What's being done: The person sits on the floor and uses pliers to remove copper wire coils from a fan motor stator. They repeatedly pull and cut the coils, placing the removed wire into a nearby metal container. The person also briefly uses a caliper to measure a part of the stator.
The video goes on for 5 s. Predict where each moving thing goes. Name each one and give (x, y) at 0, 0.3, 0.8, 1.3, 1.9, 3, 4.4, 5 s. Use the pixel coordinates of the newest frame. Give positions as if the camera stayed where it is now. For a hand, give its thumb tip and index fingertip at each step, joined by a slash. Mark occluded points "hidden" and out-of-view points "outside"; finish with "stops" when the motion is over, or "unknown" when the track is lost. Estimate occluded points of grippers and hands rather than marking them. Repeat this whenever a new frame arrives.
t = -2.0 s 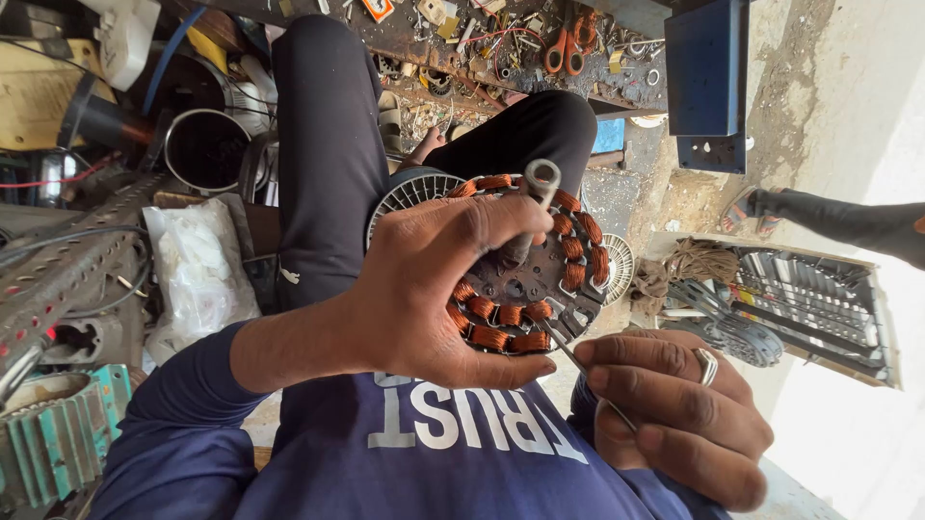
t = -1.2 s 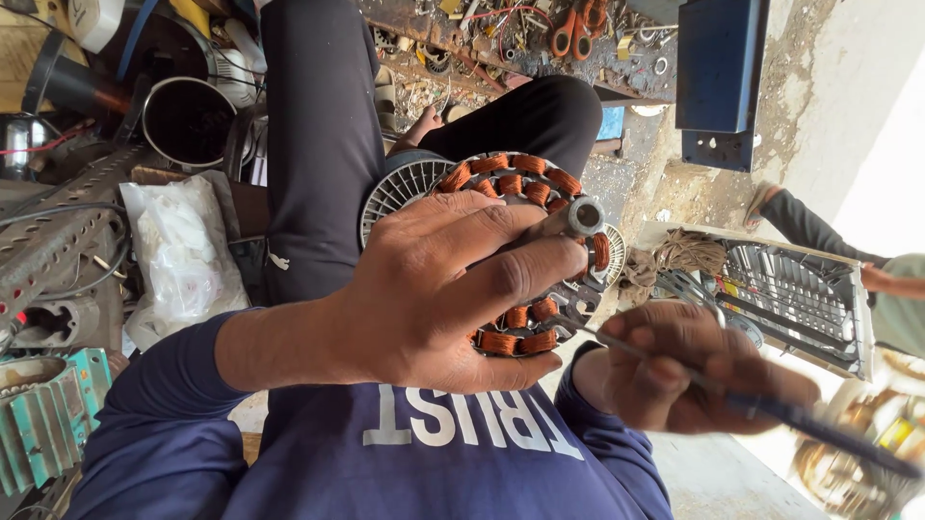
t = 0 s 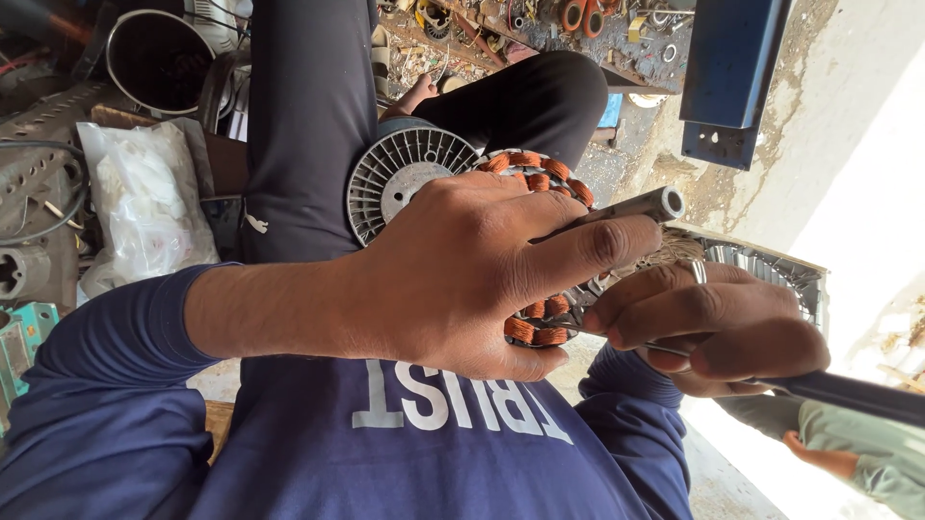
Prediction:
fan stator with copper coils: (529, 248) (534, 251) (567, 252) (626, 258) (624, 255) (599, 183) (554, 193) (554, 198)
blue-handled screwdriver: (773, 383) (750, 370) (724, 295) (770, 352) (788, 296) (728, 300) (601, 295) (561, 328)
left hand: (562, 341)/(650, 232) (564, 346)/(655, 206) (587, 340)/(660, 216) (595, 366)/(674, 253) (595, 365)/(658, 257) (507, 168)/(501, 93) (499, 154)/(478, 103) (508, 171)/(477, 104)
right hand: (633, 349)/(707, 342) (638, 355)/(688, 340) (646, 296)/(662, 292) (706, 340)/(699, 339) (838, 304)/(844, 268) (730, 297)/(748, 285) (592, 268)/(594, 252) (542, 294)/(571, 306)

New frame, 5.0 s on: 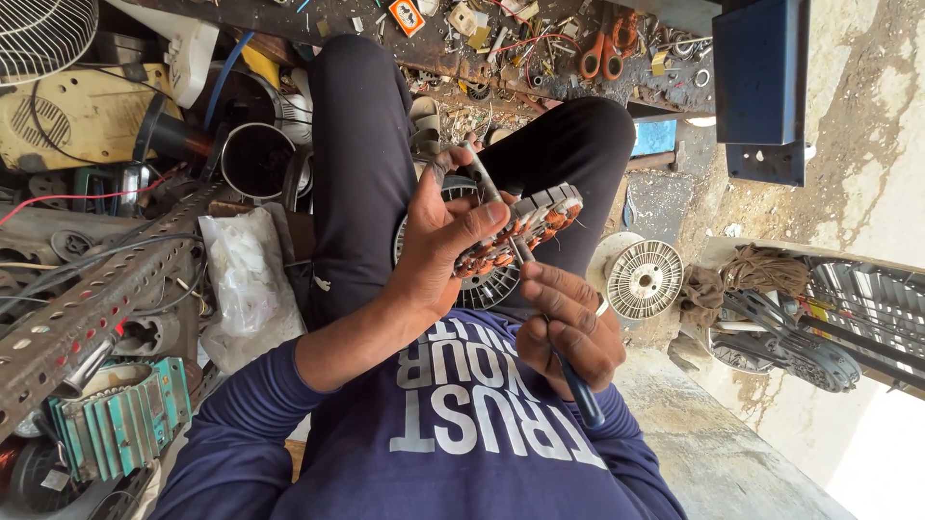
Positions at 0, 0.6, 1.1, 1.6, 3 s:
fan stator with copper coils: (517, 231) (503, 211) (481, 216) (497, 231) (503, 245)
blue-handled screwdriver: (556, 347) (659, 188) hidden hidden hidden
left hand: (494, 210)/(472, 156) (460, 198)/(447, 151) (451, 194)/(454, 165) (502, 216)/(499, 186) (504, 148)/(508, 117)
right hand: (535, 316)/(566, 326) (645, 186)/(656, 179) (609, 33)/outside (550, 205)/(537, 192) (659, 118)/(675, 92)

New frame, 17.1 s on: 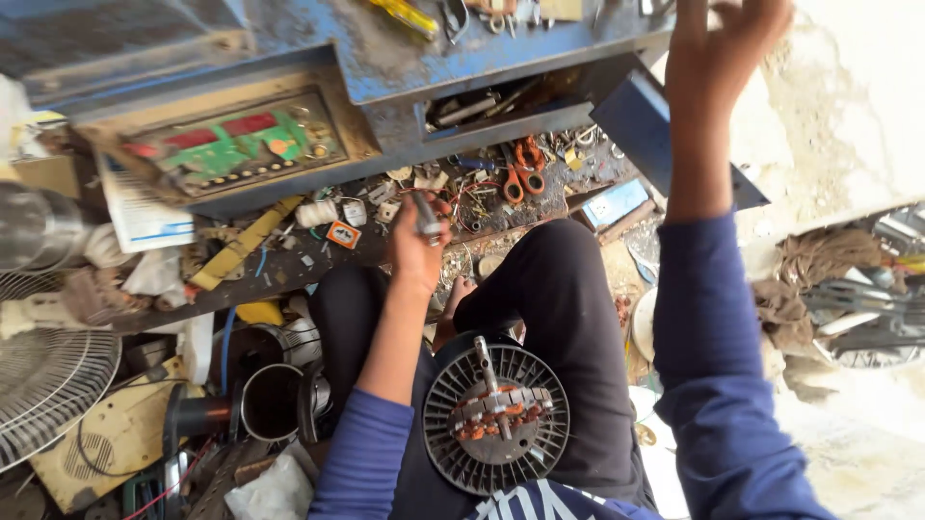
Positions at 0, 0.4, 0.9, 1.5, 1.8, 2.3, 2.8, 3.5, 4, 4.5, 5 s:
fan stator with copper coils: (500, 410) (500, 410) (500, 410) (467, 448) (468, 450) (452, 456) (449, 443) (456, 488) (371, 506) (364, 492) (358, 514)
black plastic wire spool: (496, 425) (496, 425) (496, 425) (496, 425) (496, 425) (496, 425) (496, 425) (484, 403) (620, 348) (725, 305) (688, 323)
blue metal cabinet door: (662, 137) (662, 137) (567, 158) (487, 109) stops
left hand: (404, 194)/(425, 194) (522, 48)/(516, 34) (403, 326)/(410, 305) (432, 451)/(439, 405) (451, 436)/(448, 397) outside/(400, 433) (404, 441)/(417, 408) (406, 486)/(417, 437) outside/(321, 478) outside/(312, 487) outside/(309, 490)

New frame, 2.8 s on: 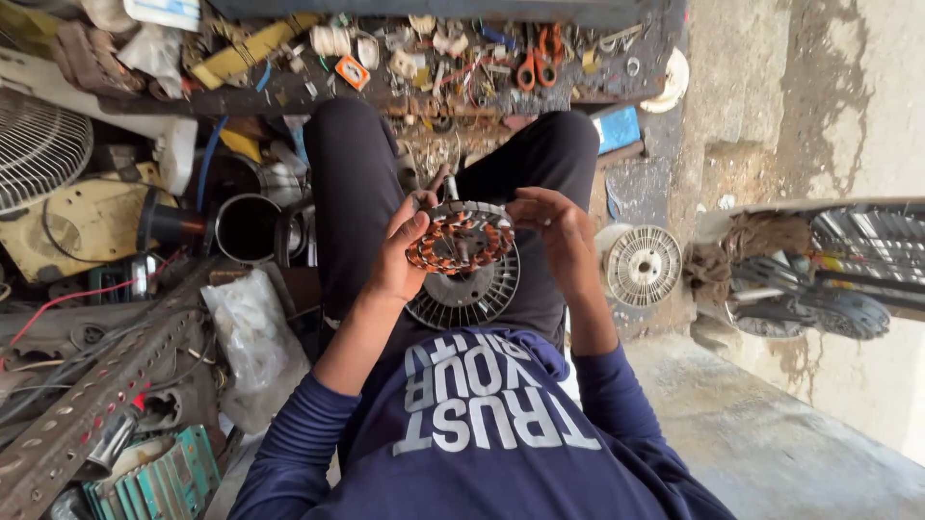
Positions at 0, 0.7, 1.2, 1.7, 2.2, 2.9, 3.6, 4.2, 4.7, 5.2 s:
fan stator with copper coils: (460, 238) (456, 275) (372, 268) (359, 269) (364, 268) (382, 292) (389, 244) (438, 196) (442, 191) (443, 183)
black plastic wire spool: (461, 277) (474, 255) (602, 250) (699, 247) (662, 255) stops
left hand: (422, 220)/(432, 209) (411, 263)/(424, 237) (288, 268)/(325, 248) (285, 277)/(310, 262) (298, 277)/(314, 254) (340, 285)/(352, 249) (350, 232)/(356, 199) (419, 161)/(445, 146) (411, 142)/(442, 153) (407, 135)/(433, 146)
right hand: (568, 213)/(521, 197) (490, 207)/(486, 202) unknown

